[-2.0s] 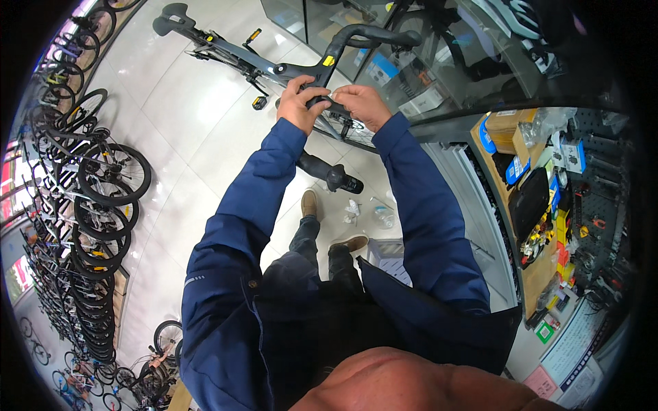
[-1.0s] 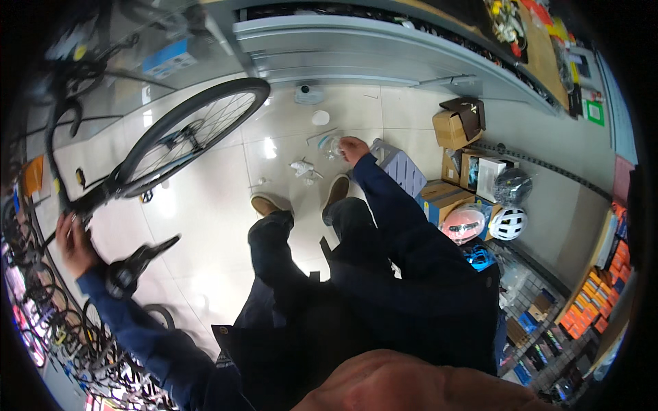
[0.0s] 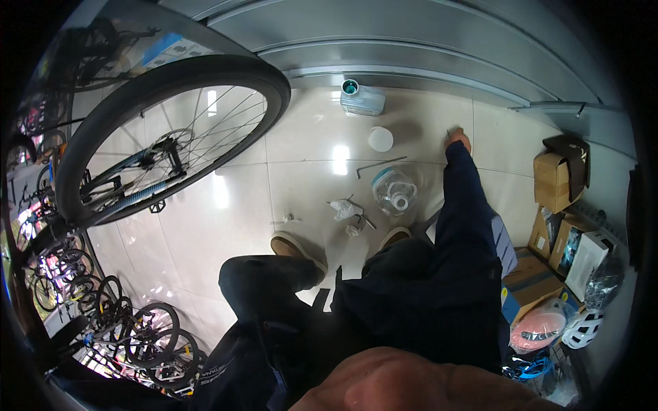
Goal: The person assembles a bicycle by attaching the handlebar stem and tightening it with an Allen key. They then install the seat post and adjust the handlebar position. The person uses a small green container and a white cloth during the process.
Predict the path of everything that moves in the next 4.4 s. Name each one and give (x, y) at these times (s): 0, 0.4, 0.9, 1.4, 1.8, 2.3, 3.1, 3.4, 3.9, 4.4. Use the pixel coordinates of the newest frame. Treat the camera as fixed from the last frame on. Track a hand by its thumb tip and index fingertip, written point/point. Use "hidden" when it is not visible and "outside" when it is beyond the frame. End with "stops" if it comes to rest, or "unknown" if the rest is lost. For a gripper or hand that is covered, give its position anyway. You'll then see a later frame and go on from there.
grey road bicycle with black drop handlebars: (72, 218) (55, 225) (31, 242) (17, 256) hidden hidden hidden hidden hidden hidden
small silver Allen key: (453, 132) (414, 144) (52, 318) (28, 282) (25, 290) hidden hidden hidden hidden hidden
left hand: (16, 265)/(15, 255) (36, 246)/(32, 236) (40, 222)/(34, 216) (22, 256)/(15, 252) unknown
right hand: (451, 134)/(456, 136) (459, 157)/(453, 149) (62, 335)/(46, 303) (24, 290)/(23, 269) unknown

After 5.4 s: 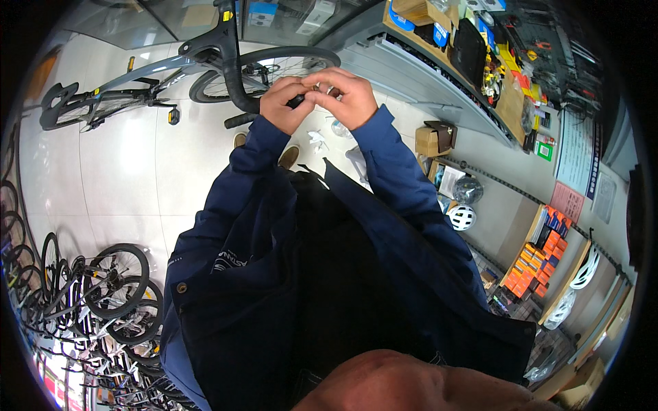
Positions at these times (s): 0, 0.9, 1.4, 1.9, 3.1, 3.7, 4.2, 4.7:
small silver Allen key: (316, 87) (305, 86) (318, 76) (318, 81) (314, 86) (316, 86) (316, 87) (338, 99)
left hand: (313, 99)/(311, 89) (312, 97)/(310, 89) (287, 115)/(279, 83) (288, 102)/(279, 81) (290, 105)/(281, 85) unknown
right hand: (309, 96)/(314, 89) (307, 91)/(306, 84) (328, 81)/(324, 74) (331, 81)/(324, 76) (333, 82)/(319, 82) (335, 86)/(321, 83) (333, 88)/(319, 84) (330, 101)/(338, 91)

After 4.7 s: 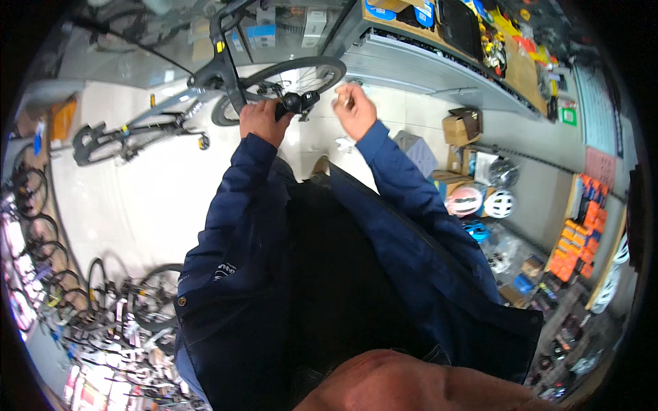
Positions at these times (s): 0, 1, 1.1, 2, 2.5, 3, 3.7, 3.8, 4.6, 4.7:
grey road bicycle with black drop handlebars: (187, 97) (246, 106) (246, 106) (251, 100) (249, 100) (249, 98) (255, 102) (257, 104) (233, 52) (233, 58)
left hand: (289, 115)/(278, 102) (299, 112)/(318, 105) (300, 112)/(319, 105) (303, 102)/(317, 101) (304, 102)/(317, 101) (306, 100)/(317, 99) (313, 101)/(320, 100) (317, 101)/(322, 101) (327, 108)/(326, 112) (325, 107)/(325, 115)
right hand: (330, 103)/(336, 92) (305, 125)/(328, 113) (306, 125)/(328, 112) (308, 119)/(323, 111) (309, 119)/(323, 110) (311, 116)/(322, 108) (315, 117)/(324, 110) (318, 117)/(325, 111) (327, 119)/(325, 116) (324, 120)/(324, 117)

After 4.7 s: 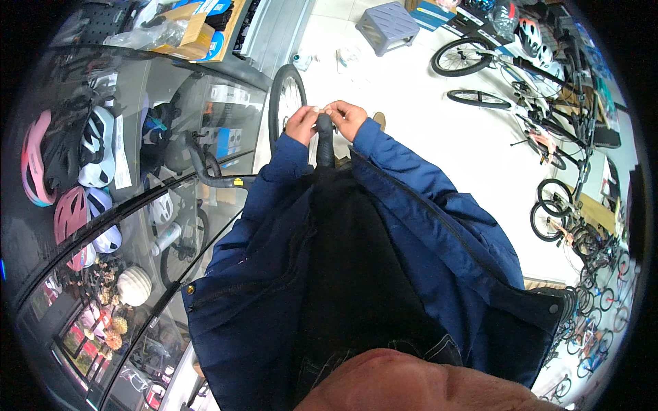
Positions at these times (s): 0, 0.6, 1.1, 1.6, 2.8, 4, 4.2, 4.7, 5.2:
grey road bicycle with black drop handlebars: (245, 182) (257, 186) (258, 191) (257, 194) (301, 135) (284, 193) stops
left hand: (314, 108)/(322, 109) (335, 121)/(323, 107) (334, 135)/(326, 125) (328, 165)/(314, 141) (316, 160)/(309, 145) (208, 138)/(208, 130) (207, 140)/(212, 142) (202, 140)/(211, 143) (209, 141)/(215, 147)
right hand: (327, 111)/(325, 110) (333, 118)/(333, 112) (317, 140)/(324, 113) (312, 158)/(325, 135) (317, 159)/(316, 130) (339, 129)/(347, 109) (338, 130)/(347, 112) stops

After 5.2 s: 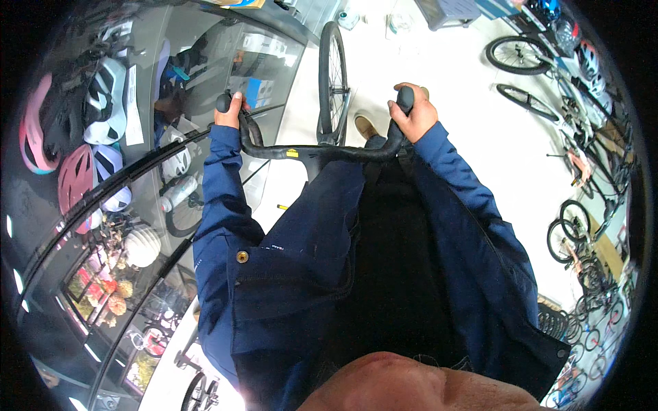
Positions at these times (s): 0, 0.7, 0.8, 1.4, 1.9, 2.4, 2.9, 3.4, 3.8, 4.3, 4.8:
grey road bicycle with black drop handlebars: (317, 162) (319, 185) (319, 188) (321, 202) (333, 216) (346, 231) (396, 243) (445, 251) (435, 244) (414, 225) (388, 216)
left hand: (237, 94)/(244, 101) (296, 234)/(290, 235) (311, 255)/(307, 259) (296, 290)/(297, 279) (303, 298)/(305, 284) (273, 308)/(275, 295) (262, 283)/(268, 268) (311, 223)/(326, 209) (353, 154)/(366, 151) (364, 86)/(372, 92) (344, 72)/(351, 77)
right hand: (390, 104)/(397, 87) (394, 85)/(400, 75) (391, 81)/(399, 72) (365, 104)/(373, 79) (356, 166)/(365, 159) (404, 190)/(405, 189) (483, 234)/(472, 233) (512, 281)/(500, 274) (474, 307)/(464, 297) (445, 303)/(435, 295) (415, 287)/(406, 282)

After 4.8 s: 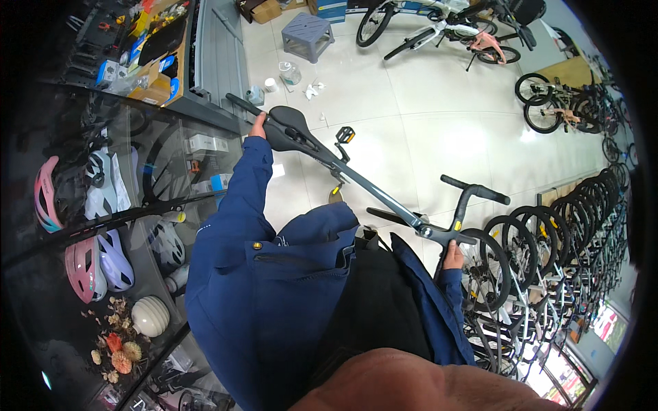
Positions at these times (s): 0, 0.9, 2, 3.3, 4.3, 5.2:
grey road bicycle with black drop handlebars: (370, 190) (375, 201) (292, 261) (297, 298) (283, 271) (291, 254)
left hand: (261, 112)/(270, 115) (412, 273)/(409, 263) (306, 311)/(299, 308) (293, 323)/(283, 316) (272, 307)/(276, 306) (284, 331)/(298, 329)
right hand: (453, 239)/(444, 245) (433, 228)/(419, 232) (307, 275)/(309, 275) (368, 304)/(373, 295) (338, 337)/(339, 329) (284, 136)/(293, 126)

